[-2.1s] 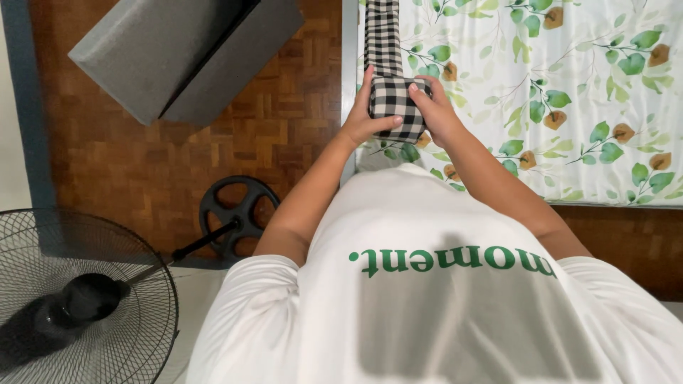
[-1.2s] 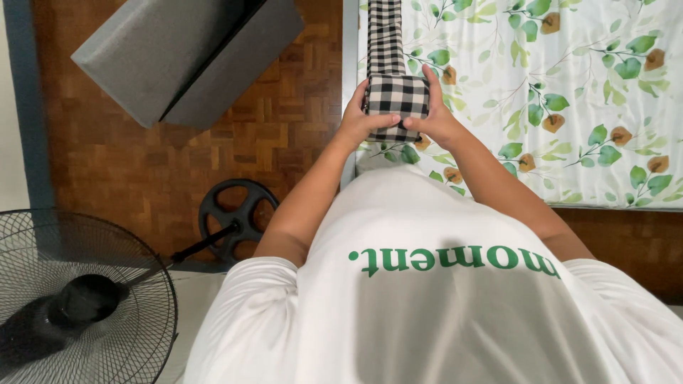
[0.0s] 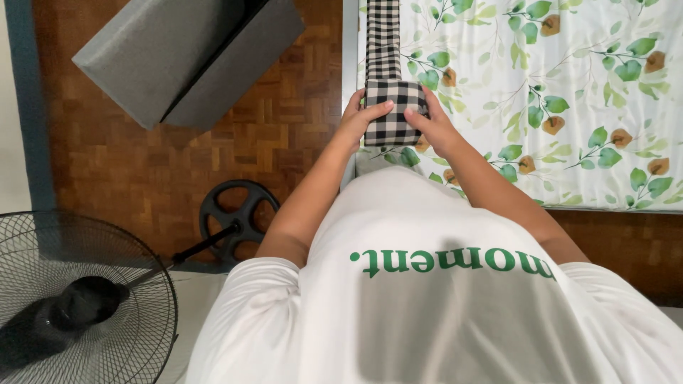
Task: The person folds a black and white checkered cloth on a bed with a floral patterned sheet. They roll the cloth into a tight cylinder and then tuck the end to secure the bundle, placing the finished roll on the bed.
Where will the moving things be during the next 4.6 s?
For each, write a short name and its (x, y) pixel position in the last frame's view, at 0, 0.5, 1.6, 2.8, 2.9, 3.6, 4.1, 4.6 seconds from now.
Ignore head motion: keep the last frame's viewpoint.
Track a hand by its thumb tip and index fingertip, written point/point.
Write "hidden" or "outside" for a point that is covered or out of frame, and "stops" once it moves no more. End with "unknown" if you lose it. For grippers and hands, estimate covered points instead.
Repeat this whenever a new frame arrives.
black and white checkered cloth: (394, 111) (397, 109) (397, 111) (394, 103) (394, 103) (404, 100) (400, 104) (396, 105)
left hand: (393, 105)/(372, 89) (399, 102)/(370, 86) (400, 112)/(378, 75) (397, 116)/(382, 95) (397, 114)/(382, 94) (408, 140)/(373, 72) (405, 126)/(377, 70) (388, 101)/(368, 74)
right hand: (403, 109)/(418, 84) (409, 98)/(417, 87) (410, 94)/(422, 86) (401, 124)/(427, 72) (397, 128)/(424, 71) (417, 92)/(429, 76) (427, 86)/(410, 105) (405, 98)/(422, 71)

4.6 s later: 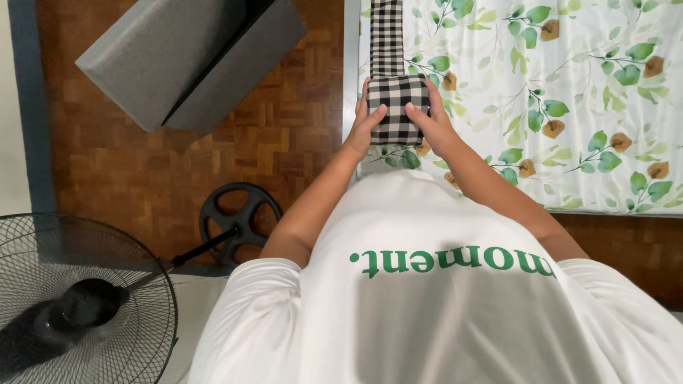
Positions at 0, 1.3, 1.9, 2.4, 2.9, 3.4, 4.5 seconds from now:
left hand: (389, 103)/(369, 77) (409, 117)/(374, 70) (395, 101)/(372, 83) (392, 105)/(367, 82) (388, 96)/(363, 85) (399, 91)/(372, 71) (399, 113)/(371, 84)
right hand: (406, 101)/(424, 74) (418, 89)/(425, 88) (408, 100)/(425, 83) (408, 95)/(422, 92) (395, 95)/(415, 80) (402, 100)/(419, 80) (416, 87)/(426, 88)

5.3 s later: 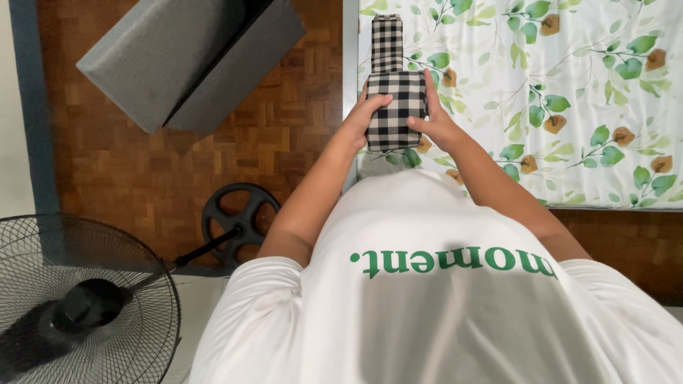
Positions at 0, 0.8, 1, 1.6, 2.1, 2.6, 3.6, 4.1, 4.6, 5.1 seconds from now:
black and white checkered cloth: (395, 108) (396, 107) (396, 105) (403, 99) (402, 91) (406, 88) (394, 89) (403, 86) (396, 92) (399, 95)
left hand: (386, 100)/(382, 75) (401, 104)/(378, 80) (393, 100)/(378, 84) (414, 115)/(381, 70) (405, 96)/(378, 65) (394, 91)/(381, 64) (384, 99)/(382, 78) (399, 113)/(383, 69) (386, 107)/(381, 73) (389, 106)/(388, 89)
right hand: (407, 121)/(424, 70) (418, 91)/(428, 76) (395, 124)/(424, 68) (417, 84)/(426, 76) (411, 97)/(432, 66) (423, 87)/(429, 64) (404, 107)/(429, 61) (421, 82)/(423, 66) (411, 97)/(429, 54) (412, 101)/(428, 50)

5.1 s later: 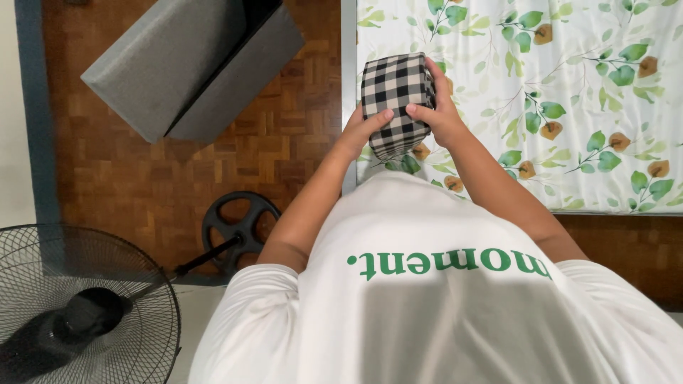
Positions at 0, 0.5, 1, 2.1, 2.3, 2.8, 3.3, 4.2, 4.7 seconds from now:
black and white checkered cloth: (397, 103) (402, 107) (396, 111) (392, 95) (385, 89) (381, 85) (384, 84) (403, 89) (406, 85)
left hand: (388, 114)/(386, 98) (390, 111)/(382, 85) (384, 101)/(386, 82) (369, 98)/(379, 85) (355, 89)/(378, 74) (352, 81)/(360, 77) (361, 75)/(365, 73) (393, 91)/(389, 74) (404, 122)/(387, 68)
right hand: (410, 109)/(425, 60) (421, 103)/(428, 68) (417, 104)/(429, 68) (427, 77)/(426, 50) (426, 80)/(433, 58) (400, 107)/(405, 110) (397, 115)/(419, 105) (420, 95)/(434, 29) (436, 74)/(434, 38)

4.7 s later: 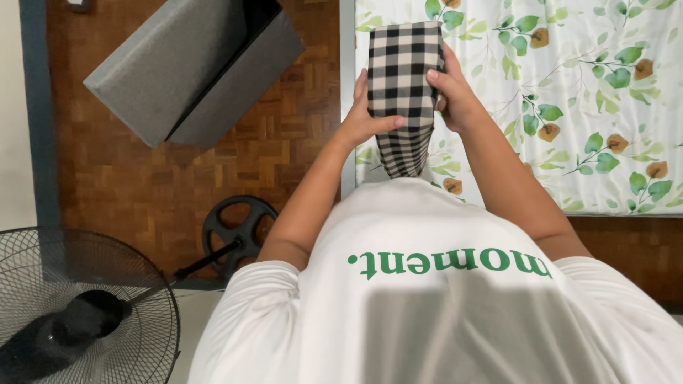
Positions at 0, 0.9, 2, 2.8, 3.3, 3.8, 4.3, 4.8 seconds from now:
black and white checkered cloth: (404, 87) (402, 95) (377, 84) (378, 75) (368, 66) (383, 66) (392, 72) (392, 88)
left hand: (403, 123)/(385, 71) (392, 99)/(373, 49) (343, 73)/(353, 64) (331, 71)/(351, 64) (326, 72)/(339, 56) (337, 78)/(360, 61) (340, 79)/(368, 63) (341, 85)/(373, 71)
right hand: (433, 76)/(431, 41) (420, 104)/(416, 59) (410, 116)/(423, 117) (412, 111)/(433, 107) (431, 96)/(434, 85) (452, 66)/(410, 48) (467, 63)/(436, 34) (452, 50)/(431, 29)

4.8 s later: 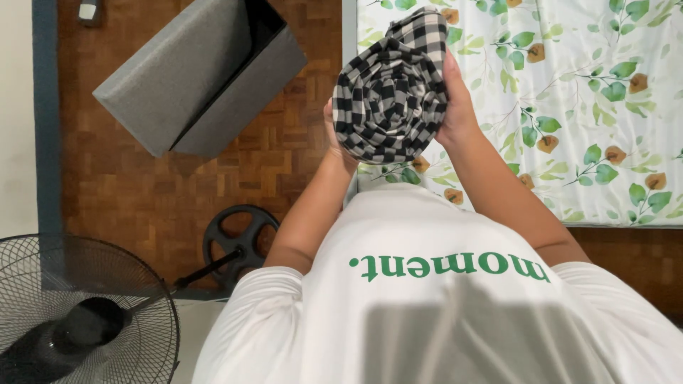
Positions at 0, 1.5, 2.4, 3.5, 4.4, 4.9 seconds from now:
black and white checkered cloth: (391, 96) (397, 114) (389, 123) (406, 114) (427, 129) (427, 119)
left hand: (342, 94)/(372, 81) (358, 94)/(393, 87) (367, 107)/(372, 104) (399, 105)/(363, 84) (403, 167)/(400, 56) (398, 149)/(399, 76)
right hand: (449, 60)/(428, 40) (441, 67)/(436, 38) (411, 155)/(401, 79) (444, 88)/(441, 101) (425, 112)/(421, 72) (411, 97)/(416, 42)

